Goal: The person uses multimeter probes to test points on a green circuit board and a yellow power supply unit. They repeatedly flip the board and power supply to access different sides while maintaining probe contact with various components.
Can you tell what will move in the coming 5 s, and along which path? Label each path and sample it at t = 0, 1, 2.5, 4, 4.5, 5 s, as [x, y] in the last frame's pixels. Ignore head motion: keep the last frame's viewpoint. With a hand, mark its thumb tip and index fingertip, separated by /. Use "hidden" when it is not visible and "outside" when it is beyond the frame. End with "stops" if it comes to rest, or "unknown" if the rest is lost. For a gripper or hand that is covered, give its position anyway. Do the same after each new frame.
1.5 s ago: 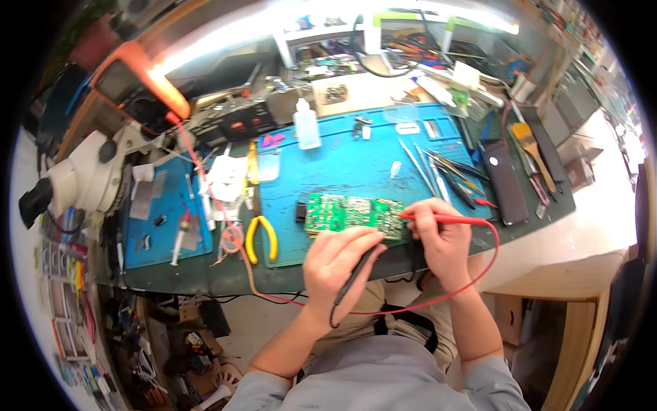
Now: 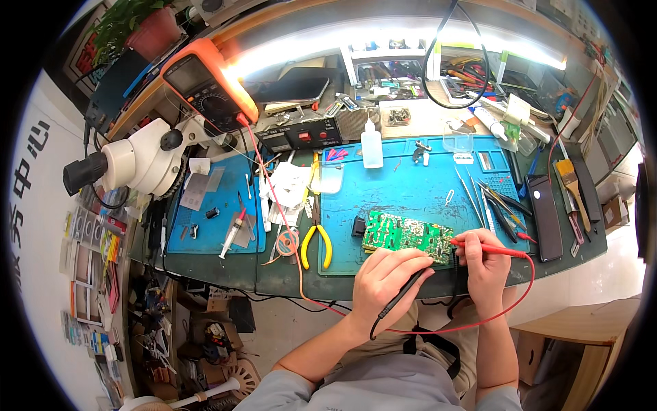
black multimeter probe: [404, 290] [399, 290] [375, 278] stops
left hand: [424, 272]/[428, 260] [423, 273]/[425, 260] [409, 262]/[399, 253] [409, 261]/[403, 254] stops

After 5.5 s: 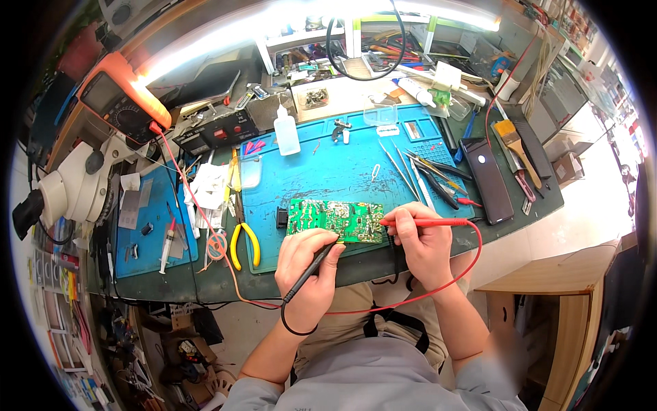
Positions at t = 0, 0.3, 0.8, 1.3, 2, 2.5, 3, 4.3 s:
red multimeter probe: [425, 222] [425, 223] [424, 223] [423, 223] [427, 223] [424, 223] [412, 214] [408, 210]
black multimeter probe: [309, 269] [309, 269] [309, 268] [309, 260] [320, 258] [317, 259] [305, 260] [319, 260]

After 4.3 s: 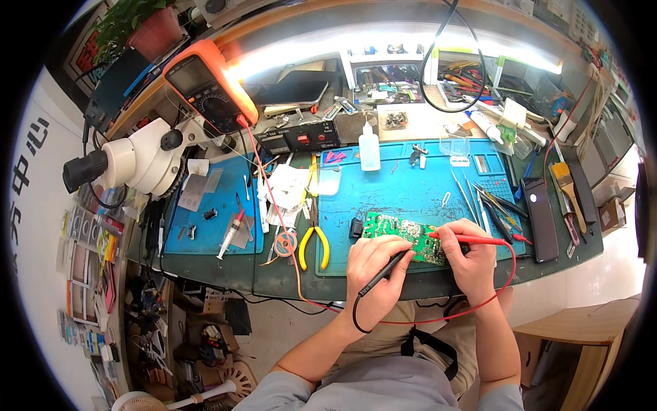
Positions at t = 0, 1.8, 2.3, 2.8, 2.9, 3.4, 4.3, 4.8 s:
right hand: [441, 231]/[438, 234] [437, 236]/[432, 242] [441, 236]/[437, 240] [440, 236]/[438, 242] [440, 236]/[438, 243] [439, 236]/[437, 243] [432, 239]/[433, 238] [431, 239]/[433, 239]

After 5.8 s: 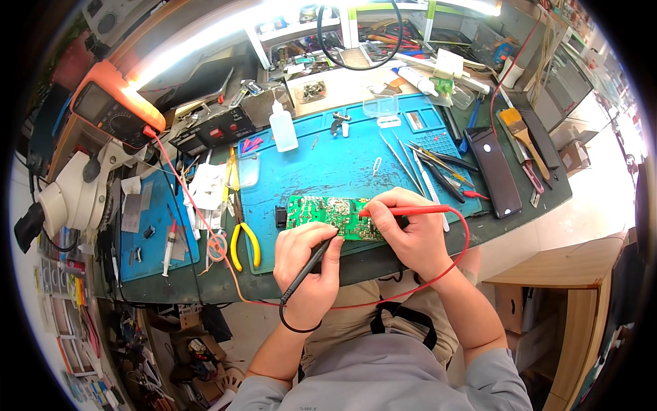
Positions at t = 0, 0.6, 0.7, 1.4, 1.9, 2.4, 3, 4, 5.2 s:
black multimeter probe: [307, 269] [310, 268] [309, 268] [315, 267] [319, 266] [320, 266] [322, 266] [319, 270] [314, 266]

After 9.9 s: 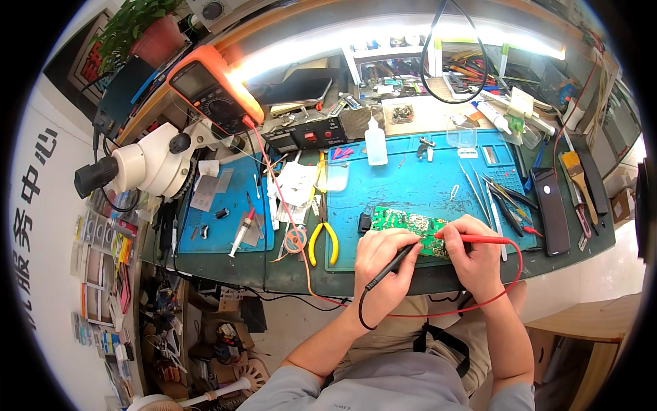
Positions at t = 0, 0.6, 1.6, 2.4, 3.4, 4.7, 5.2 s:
red multimeter probe: [471, 238] [472, 238] [467, 240] [469, 239] [472, 239] [494, 246] [484, 254]
black multimeter probe: hidden [389, 266] [382, 268] [384, 267] [387, 266] [384, 279] [385, 287]
right hand: [446, 229]/[445, 235] [446, 230]/[445, 235] [439, 233]/[441, 235] [441, 233]/[441, 234] [443, 233]/[443, 236] [468, 230]/[468, 221] [456, 242]/[456, 236]

